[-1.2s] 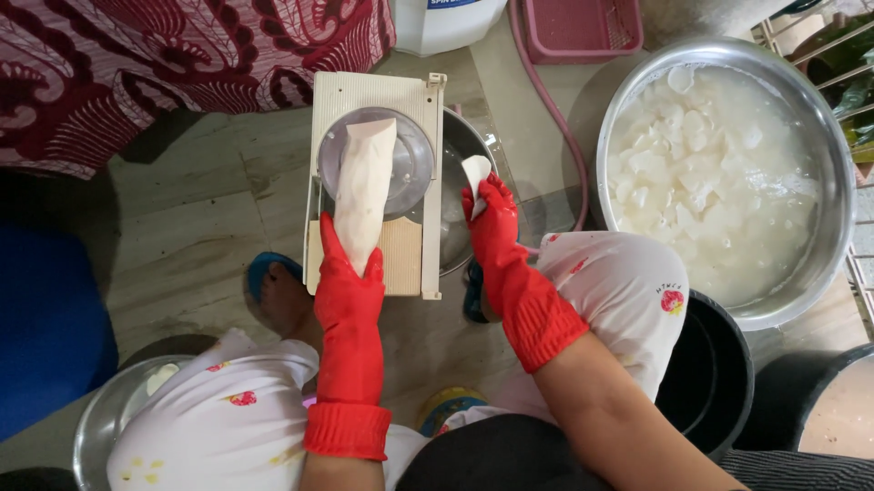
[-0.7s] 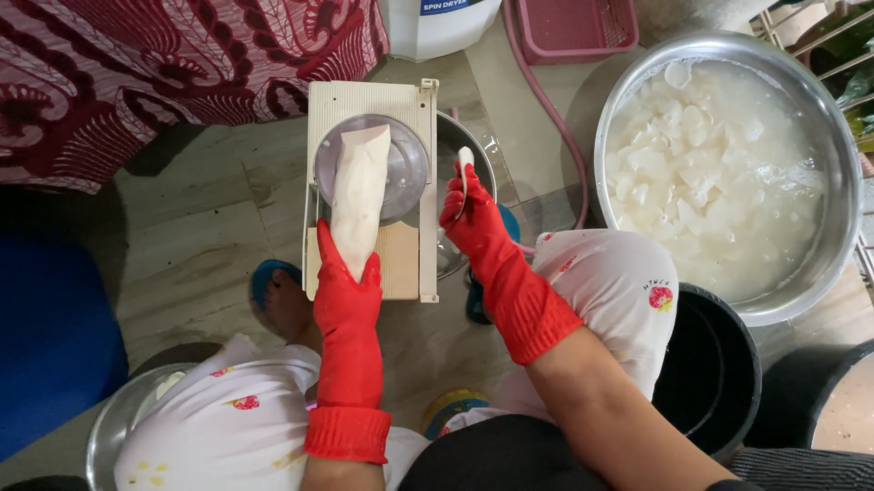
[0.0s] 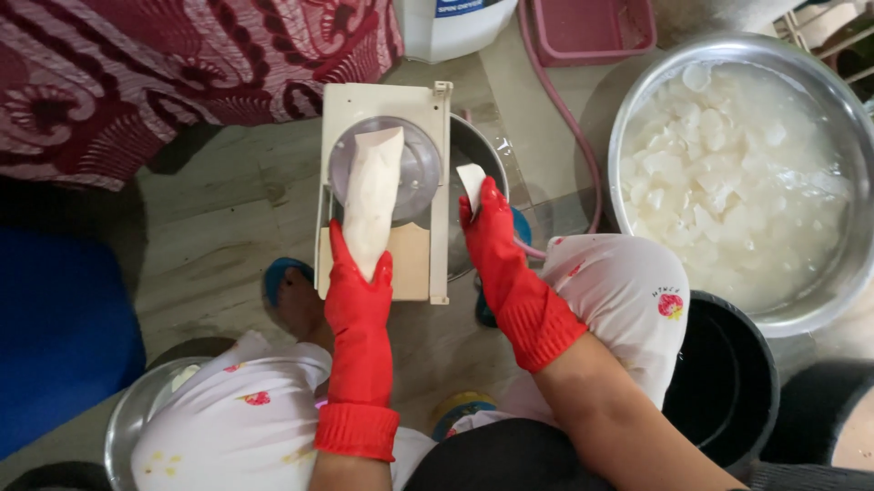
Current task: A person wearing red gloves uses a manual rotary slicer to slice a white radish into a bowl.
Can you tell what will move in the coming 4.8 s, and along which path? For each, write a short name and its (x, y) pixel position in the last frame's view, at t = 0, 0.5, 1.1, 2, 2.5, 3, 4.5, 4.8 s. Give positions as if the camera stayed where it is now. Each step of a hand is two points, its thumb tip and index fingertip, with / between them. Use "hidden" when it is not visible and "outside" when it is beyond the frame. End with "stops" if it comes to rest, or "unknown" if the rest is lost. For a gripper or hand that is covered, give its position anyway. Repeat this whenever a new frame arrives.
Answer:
peeled white radish: (371, 199) (356, 221) (325, 219) (305, 238) (294, 273) (293, 269) (297, 258) (304, 200)
left hand: (387, 257)/(337, 228) (340, 265)/(345, 302) (350, 263)/(305, 236) (351, 222)/(288, 216) (341, 251)/(272, 248) (335, 220)/(294, 223) (343, 217)/(302, 219) (341, 178)/(301, 174)
right hand: (488, 179)/(486, 191) (435, 194)/(443, 154) (360, 233)/(332, 197) (425, 188)/(439, 145) (398, 192)/(437, 168) (392, 196)/(435, 172) (385, 202)/(429, 176) (385, 202)/(429, 175)

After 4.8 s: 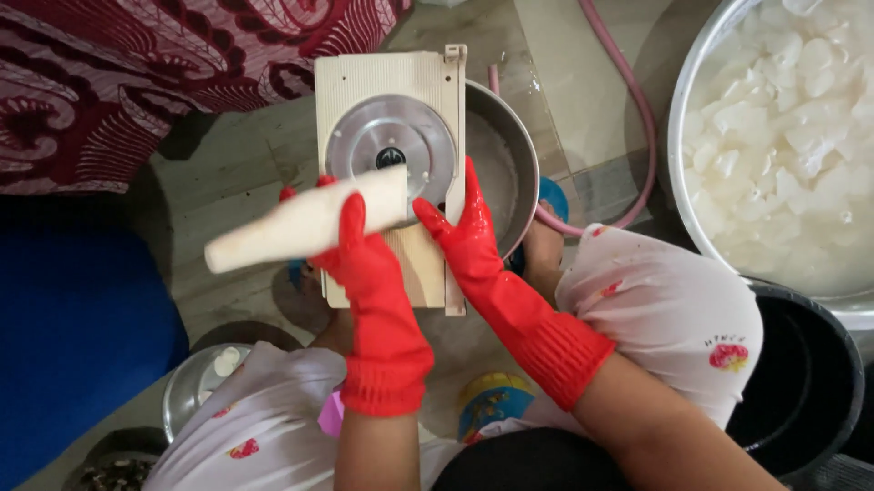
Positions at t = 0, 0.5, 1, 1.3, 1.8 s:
peeled white radish: (311, 220) (312, 225) (310, 240) (308, 300) (311, 290)
left hand: (350, 191)/(307, 185) (354, 190)/(301, 196) (348, 195)/(307, 202) (352, 246)/(304, 248) (355, 248)/(312, 237)

